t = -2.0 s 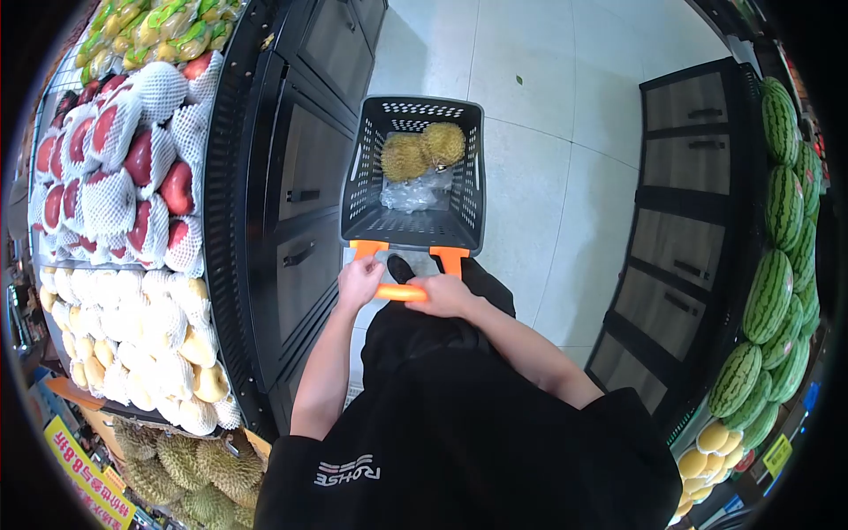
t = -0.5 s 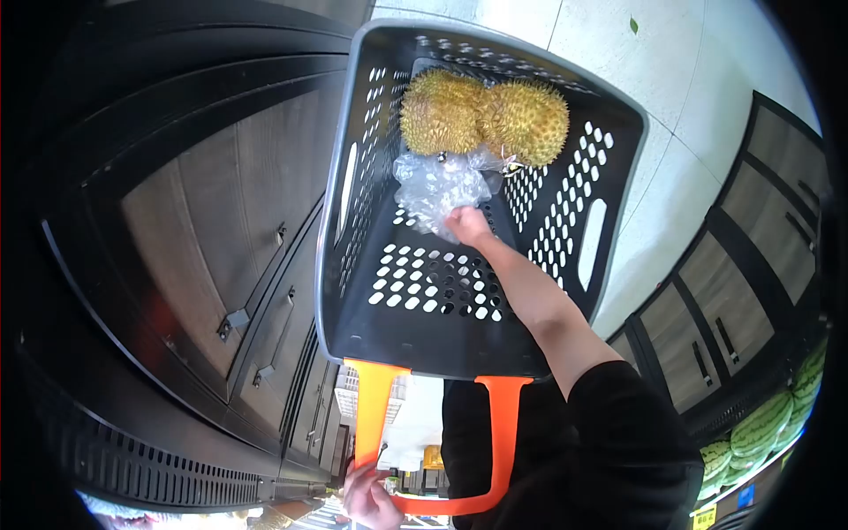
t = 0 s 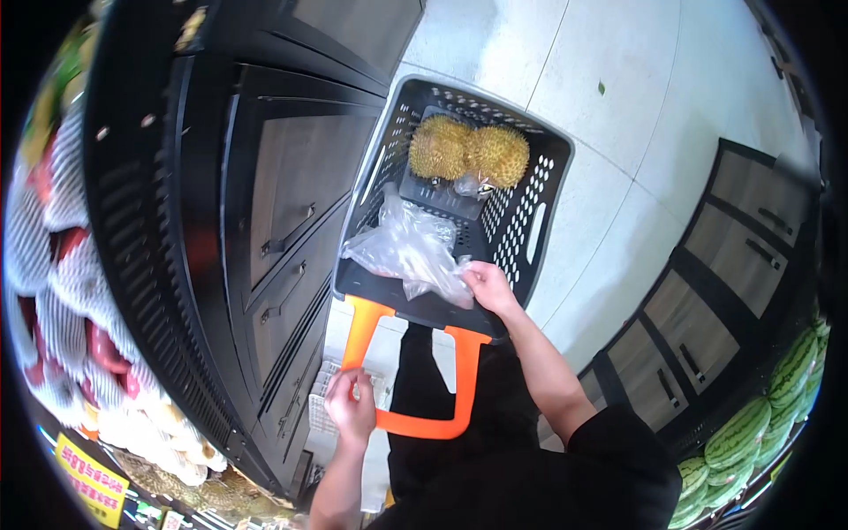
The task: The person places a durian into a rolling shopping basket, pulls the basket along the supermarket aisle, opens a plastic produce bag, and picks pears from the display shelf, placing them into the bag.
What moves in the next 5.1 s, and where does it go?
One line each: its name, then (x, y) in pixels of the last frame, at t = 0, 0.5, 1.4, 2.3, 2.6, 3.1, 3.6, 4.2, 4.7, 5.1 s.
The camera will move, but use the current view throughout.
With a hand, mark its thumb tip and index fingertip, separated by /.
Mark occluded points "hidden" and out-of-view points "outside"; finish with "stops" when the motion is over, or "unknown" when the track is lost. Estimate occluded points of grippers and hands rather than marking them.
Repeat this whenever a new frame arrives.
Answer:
clear plastic produce bag: (408, 249) (448, 256) (438, 203) (352, 282) (329, 398) (268, 469) (277, 478) outside (287, 507) (293, 490)
left hand: (359, 376)/(361, 376) (366, 384)/(363, 380) (354, 373)/(357, 366) (352, 365)/(338, 350) (323, 363)/(288, 329) (303, 476)/(290, 458) (264, 462)/(259, 453) outside (294, 502)/(300, 498) (319, 496)/(325, 493)
right hand: (463, 273)/(461, 275) (493, 286)/(492, 295) (429, 239)/(428, 235) (393, 361)/(394, 352) (369, 468)/(361, 467) (331, 508)/(326, 500) (301, 497)/(303, 489) outside (260, 494)/(263, 486) (281, 474)/(282, 464)

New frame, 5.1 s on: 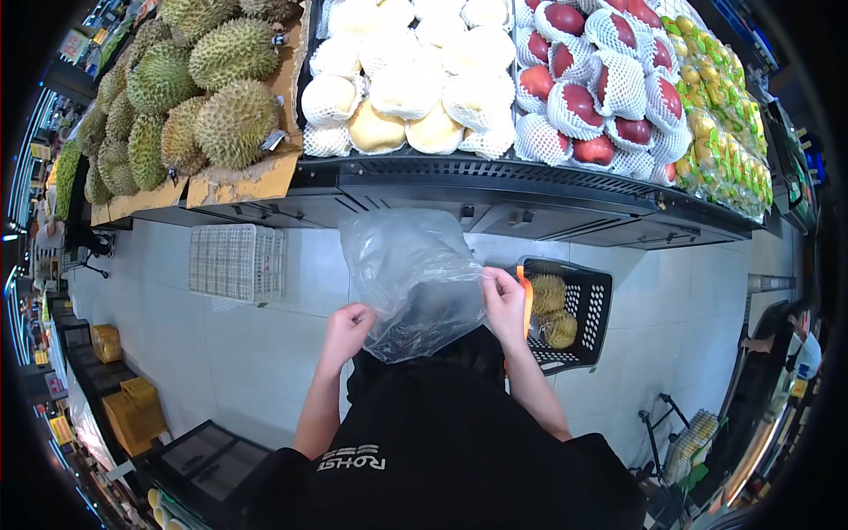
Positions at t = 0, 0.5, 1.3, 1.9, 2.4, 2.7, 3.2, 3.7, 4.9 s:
clear plastic produce bag: (413, 282) (431, 304) (386, 203) (372, 174) (408, 147) (428, 135) (441, 138) (430, 146) (351, 137)
yellow pear in foam net: (485, 54) (485, 54) (485, 54) (485, 54) (473, 59) (473, 67) (477, 44) (500, 66) (419, 197)
left hand: (367, 310)/(370, 315) (359, 317)/(366, 325) (331, 205)/(336, 218) (314, 158)/(313, 169) (338, 135)/(338, 149) (356, 125)/(358, 140) (366, 124)/(369, 137) (367, 127)/(369, 142) (338, 130)/(361, 110)
right hand: (484, 276)/(481, 273) (510, 258)/(507, 252) (433, 171)/(432, 170) (471, 111)/(474, 105) (456, 59)/(476, 8) (463, 68)/(469, 20) (466, 44)/(478, 9) (531, 29)/(480, 11) (416, 140)/(384, 146)

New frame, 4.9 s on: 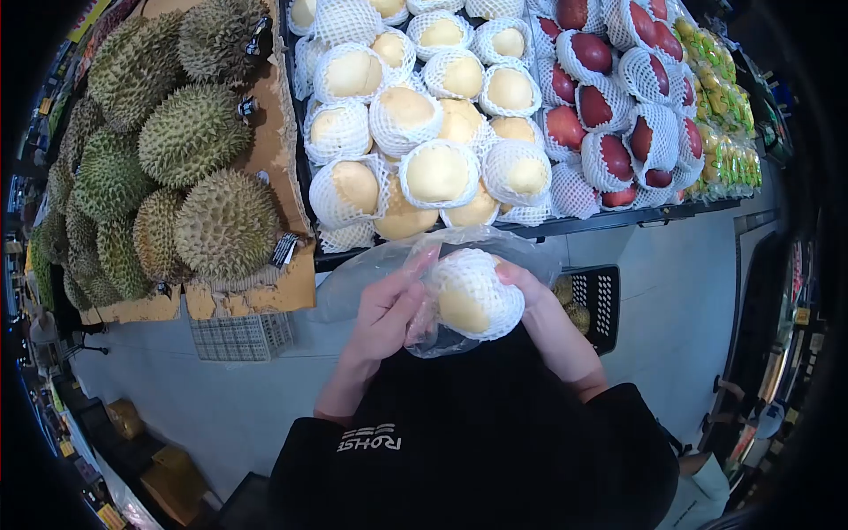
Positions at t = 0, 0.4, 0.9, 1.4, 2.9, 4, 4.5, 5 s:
clear plastic produce bag: (424, 285) (406, 311) (387, 328) (391, 336) (379, 373) (416, 277) (425, 268) (403, 294)
yellow pear in foam net: (476, 293) (414, 303) hidden hidden (367, 359) (393, 279) (407, 267) hidden
bare yellow pear: outside outside outside outside outside outside (418, 159) (410, 234)
left hand: (405, 279)/(422, 241) (509, 352)/(548, 333) (445, 358)/(484, 328) (372, 323)/(397, 303) (284, 361)/(296, 358) (325, 301)/(338, 293) (313, 229)/(334, 178) (370, 272)/(406, 194)
right hand: (497, 275)/(443, 263) (404, 304)/(401, 283) (403, 348)/(400, 316) (388, 344)/(388, 315) (454, 259)/(432, 265) outside (456, 99)/(373, 140) (407, 262)/(430, 154)

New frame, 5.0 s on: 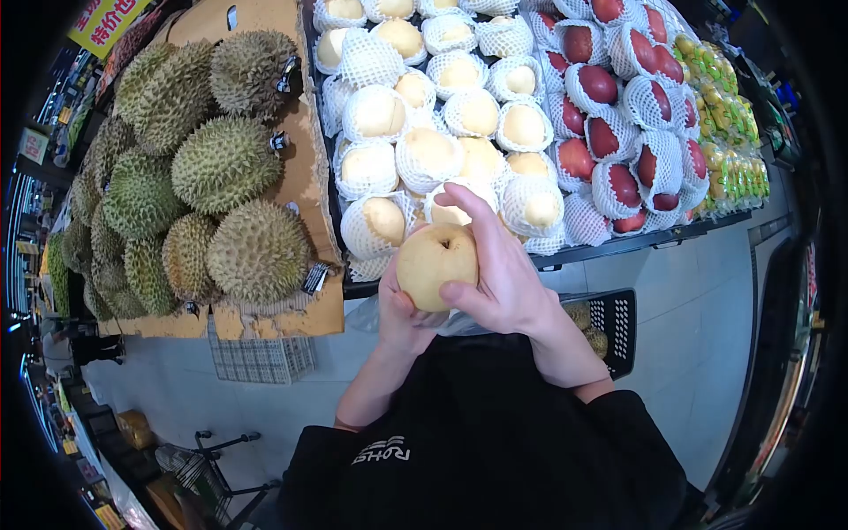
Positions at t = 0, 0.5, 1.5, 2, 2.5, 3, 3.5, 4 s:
clear plastic produce bag: (431, 318) (450, 322) (496, 307) (482, 296) (467, 320) (448, 333) (459, 320) (456, 305)
bare yellow pear: (437, 266) (485, 258) (514, 241) (425, 304) hidden hidden hidden hidden
left hand: (404, 299)/(432, 230) (409, 290)/(448, 242) (455, 251)/(452, 222) (481, 282)/(495, 246) (427, 299)/(456, 269) (393, 311)/(431, 279) (381, 298)/(415, 266) (381, 287)/(411, 256)
right hand: (436, 290)/(454, 197) (461, 317)/(481, 204) (508, 241)/(469, 226) (437, 311)/(428, 314) (415, 321)/(410, 318) (421, 324)/(413, 317) (431, 185)/(437, 122) (422, 186)/(415, 123)

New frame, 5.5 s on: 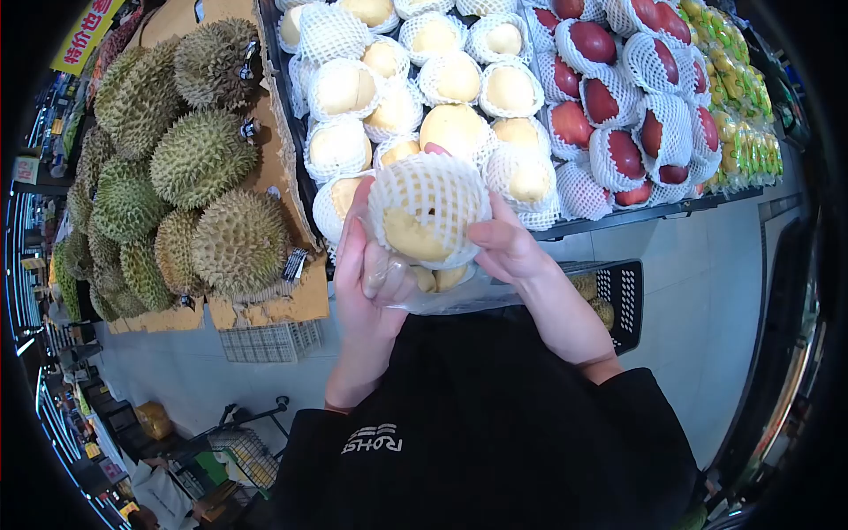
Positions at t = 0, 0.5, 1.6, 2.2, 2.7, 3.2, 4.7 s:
clear plastic produce bag: (444, 285) (422, 274) (408, 328) (414, 349) (444, 321) (453, 313) (438, 316)
yellow pear in foam net: (428, 211) (477, 301) (392, 297) hidden hidden hidden hidden
yellow pear in foam net: (437, 186) (437, 186) (437, 186) (437, 186) (437, 186) (427, 188) (438, 305)
left hand: (350, 226)/(370, 181) (342, 247)/(365, 202) (399, 315)/(435, 284) (351, 320)/(392, 293) (359, 301)/(394, 274) (359, 295)/(395, 266) (356, 284)/(394, 249)
right hand: (462, 216)/(431, 156) (513, 288)/(443, 268) (395, 318)/(402, 279) (413, 329)/(406, 309) (439, 215)/(438, 140) (445, 212)/(420, 152) (426, 309)/(425, 274)

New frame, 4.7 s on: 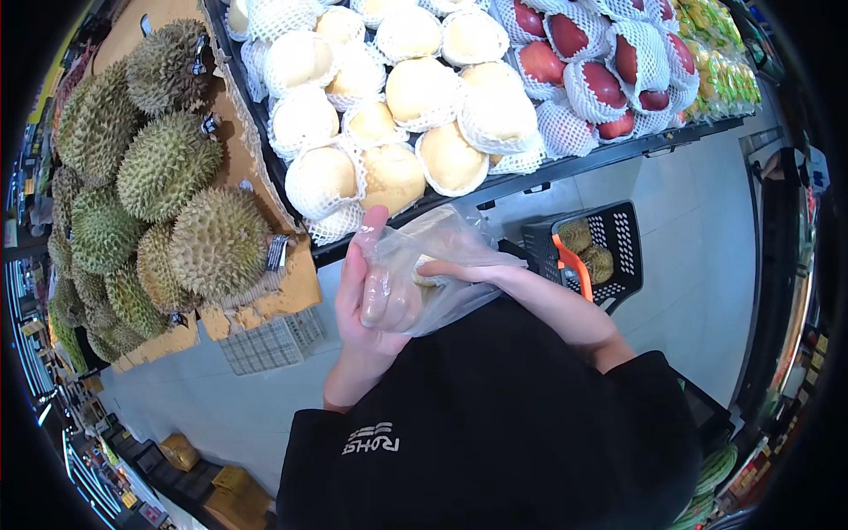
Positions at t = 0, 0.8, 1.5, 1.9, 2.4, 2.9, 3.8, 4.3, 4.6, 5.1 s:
clear plastic produce bag: (437, 269) (441, 273) (460, 263) (464, 257) (442, 256) (438, 260) (445, 279) (448, 323) (444, 380) outside
yellow pear in foam net: (498, 117) (498, 117) (498, 117) (495, 113) (550, 212) (447, 257) (426, 273) (418, 317) (459, 389) outside
left hand: (340, 250)/(375, 202) (329, 254)/(349, 227) (342, 249)/(376, 203) (347, 238)/(381, 193) (343, 234)/(373, 186) (376, 244)/(418, 208) (340, 262)/(373, 225) (318, 309)/(358, 271) (242, 368)/(267, 332) unknown
right hand: (422, 273)/(415, 238) (451, 277)/(439, 244) (504, 150)/(503, 68) (504, 143)/(497, 78) (588, 222)/(521, 161) (431, 276)/(430, 242) (516, 274)/(523, 251) (561, 272)/(546, 280) (716, 274)/(682, 285) unknown

